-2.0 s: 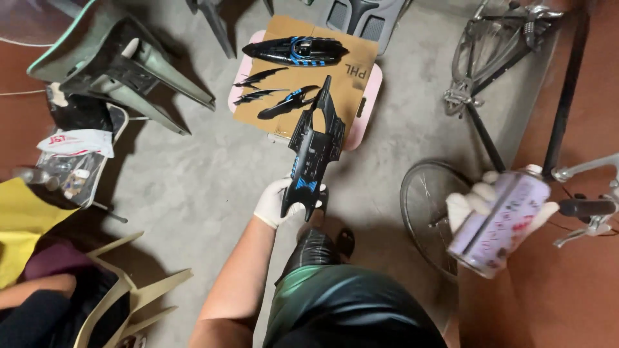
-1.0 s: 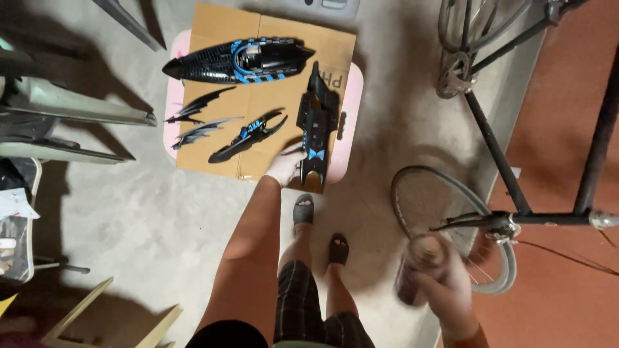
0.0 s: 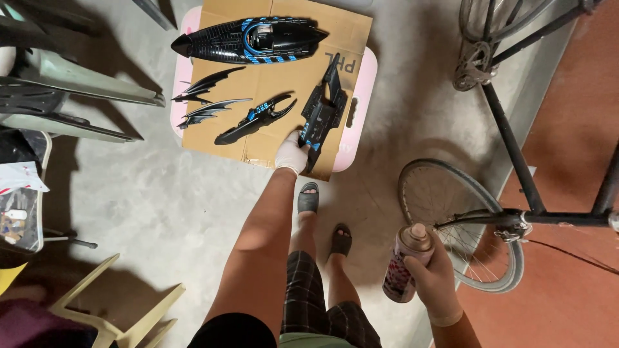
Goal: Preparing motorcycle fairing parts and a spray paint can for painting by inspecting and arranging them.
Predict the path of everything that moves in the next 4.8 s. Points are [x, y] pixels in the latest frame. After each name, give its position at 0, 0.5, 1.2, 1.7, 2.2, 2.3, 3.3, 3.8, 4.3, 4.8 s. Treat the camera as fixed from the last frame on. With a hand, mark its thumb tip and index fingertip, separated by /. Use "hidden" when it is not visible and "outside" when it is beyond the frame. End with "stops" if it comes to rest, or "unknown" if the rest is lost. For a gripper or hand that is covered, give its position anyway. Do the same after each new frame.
lilac spray paint can: [407, 264] [422, 265] [415, 263] [404, 256] [394, 250] [393, 249] [398, 227] [386, 241] [388, 233] [398, 318]
large black fairing shell with blue stripes: [251, 41] [251, 41] [251, 41] [251, 41] [251, 41] [251, 41] [253, 46] [242, 39] [215, 97] [250, 271]
small forked black and blue fairing piece: [255, 119] [255, 119] [255, 119] [261, 115] [280, 119] [280, 118] [277, 127] stops
left hand: [306, 145]/[303, 127] [304, 148]/[305, 128] [288, 144]/[284, 126] [240, 137]/[236, 121] [268, 145]/[261, 125] [270, 145]/[262, 125] [255, 74]/[249, 13] [244, 64]/[237, 4] [216, 142]/[161, 96] [263, 330]/[211, 307]
right hand: [410, 258]/[411, 232] [433, 259]/[431, 236] [426, 252]/[419, 236] [410, 252]/[397, 238] [399, 242]/[391, 227] [400, 243]/[395, 222] [396, 211]/[396, 207] [388, 233]/[391, 225] [381, 214]/[388, 213] [409, 300]/[397, 264]

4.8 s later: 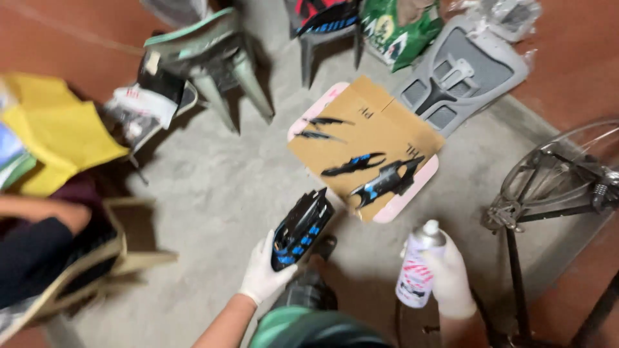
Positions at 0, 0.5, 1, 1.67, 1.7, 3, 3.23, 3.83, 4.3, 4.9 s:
lilac spray paint can: [420, 266] [359, 300] [173, 231] [49, 288] [52, 280] outside [256, 274] [373, 136] [407, 122] [347, 43]
large black fairing shell with blue stripes: [301, 230] [242, 262] [170, 253] [181, 335] [184, 339] outside [217, 298] [277, 138] [313, 101] [313, 60]
left hand: [295, 267]/[272, 229] [244, 306]/[211, 273] [174, 298]/[139, 276] outside outside outside [217, 340]/[187, 311] [265, 172]/[247, 141] [293, 121]/[284, 92] [283, 67]/[295, 45]
right hand: [434, 251]/[435, 230] [358, 259]/[349, 254] [155, 199]/[138, 189] outside outside/[6, 286] outside/[131, 346] [253, 261]/[248, 237] [399, 107]/[364, 103] [431, 95]/[426, 92] [361, 28]/[370, 20]

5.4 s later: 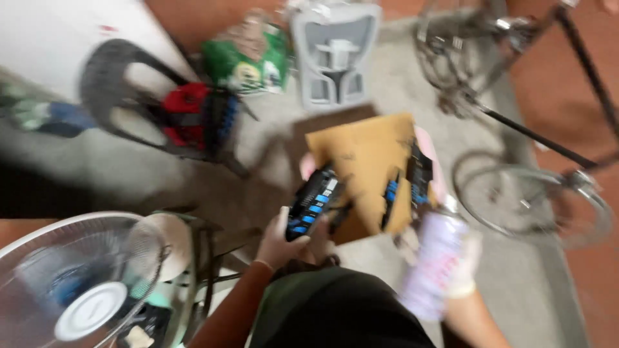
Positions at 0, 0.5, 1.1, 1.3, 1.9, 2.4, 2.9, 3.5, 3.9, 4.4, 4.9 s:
lilac spray paint can: [433, 261] [484, 309] [418, 265] [413, 257] [314, 183] [312, 172] [294, 152] [296, 151] [295, 153] [308, 169] [308, 172]
large black fairing shell with blue stripes: [311, 203] [326, 233] [306, 221] [290, 196] [211, 101] stops
left hand: [309, 242]/[286, 208] [315, 267]/[306, 235] [301, 260]/[279, 223] [289, 229]/[263, 198] [228, 121]/[199, 118] [223, 115]/[195, 111] [225, 115]/[195, 109] [225, 115]/[195, 110] [224, 114]/[197, 109] [225, 134]/[204, 124] [223, 128]/[194, 117]
right hand: [404, 231]/[411, 204] [488, 272]/[468, 266] [440, 240]/[448, 256] [444, 227]/[414, 210] [315, 166]/[308, 172] [318, 161]/[316, 156] [297, 142]/[294, 148] [299, 141]/[298, 144] [297, 138]/[298, 147] [310, 151]/[309, 157] [311, 157]/[309, 165]

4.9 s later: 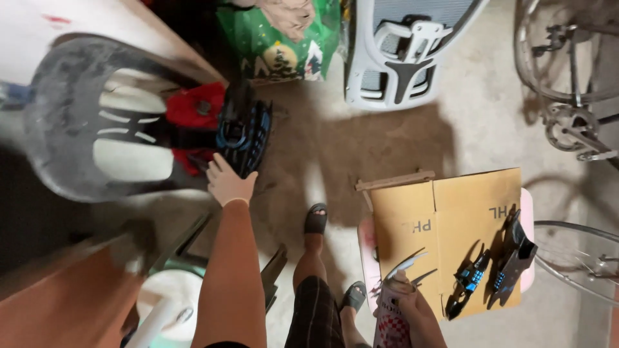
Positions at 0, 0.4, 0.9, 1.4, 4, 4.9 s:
lilac spray paint can: [393, 311] [389, 301] [389, 289] [385, 287] outside [514, 339]
large black fairing shell with blue stripes: [237, 124] [239, 125] [239, 125] [236, 124] [522, 287] [420, 235]
left hand: [255, 172]/[214, 156] [257, 161]/[213, 147] [253, 162]/[209, 147] [249, 159]/[209, 146] [463, 316]/[517, 270] [362, 290]/[372, 229]
right hand: [401, 292]/[388, 285] [395, 286]/[386, 281] [396, 277]/[390, 260] [392, 274]/[385, 264] outside [467, 303]/[490, 307]

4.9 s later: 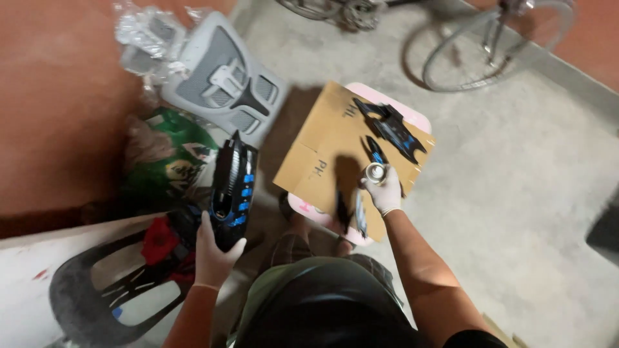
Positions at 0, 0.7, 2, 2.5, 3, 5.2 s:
lilac spray paint can: [373, 177] [361, 163] [340, 150] stops
large black fairing shell with blue stripes: [233, 191] [212, 215] [125, 111] [135, 121] [144, 129] hidden
plastic-wrapped gray chair part: [150, 41] [150, 41] [150, 41] [148, 36] [175, 50] [110, 120]
gray chair headrest with bracket: [222, 87] [222, 87] [222, 87] [222, 87] hidden [212, 74]
left hand: [243, 242]/[204, 214] [232, 259]/[188, 244] [123, 137]/[103, 128] unknown
right hand: [357, 182]/[375, 170] [353, 173]/[378, 152] [228, 106]/[238, 109] [141, 46]/[158, 19] [179, 46]/[187, 37] [210, 81]/[216, 57]

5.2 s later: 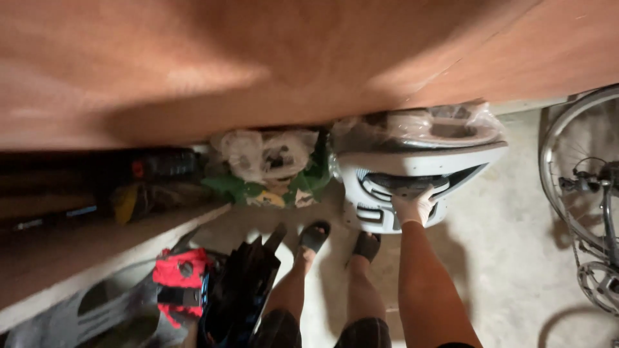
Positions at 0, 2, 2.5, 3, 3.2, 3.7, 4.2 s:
large black fairing shell with blue stripes: hidden hidden hidden hidden [291, 267] [429, 311] outside
gray mesh chair backrest: [416, 179] [406, 185] [424, 220] [444, 273] [448, 311] outside outside
gray chair headrest with bracket: [404, 187] [173, 175] [173, 175] [173, 175] [173, 175] hidden hidden
right hand: [396, 198]/[431, 186] [385, 149]/[396, 179] [402, 203]/[411, 234] [445, 313]/[441, 308] outside outside outside

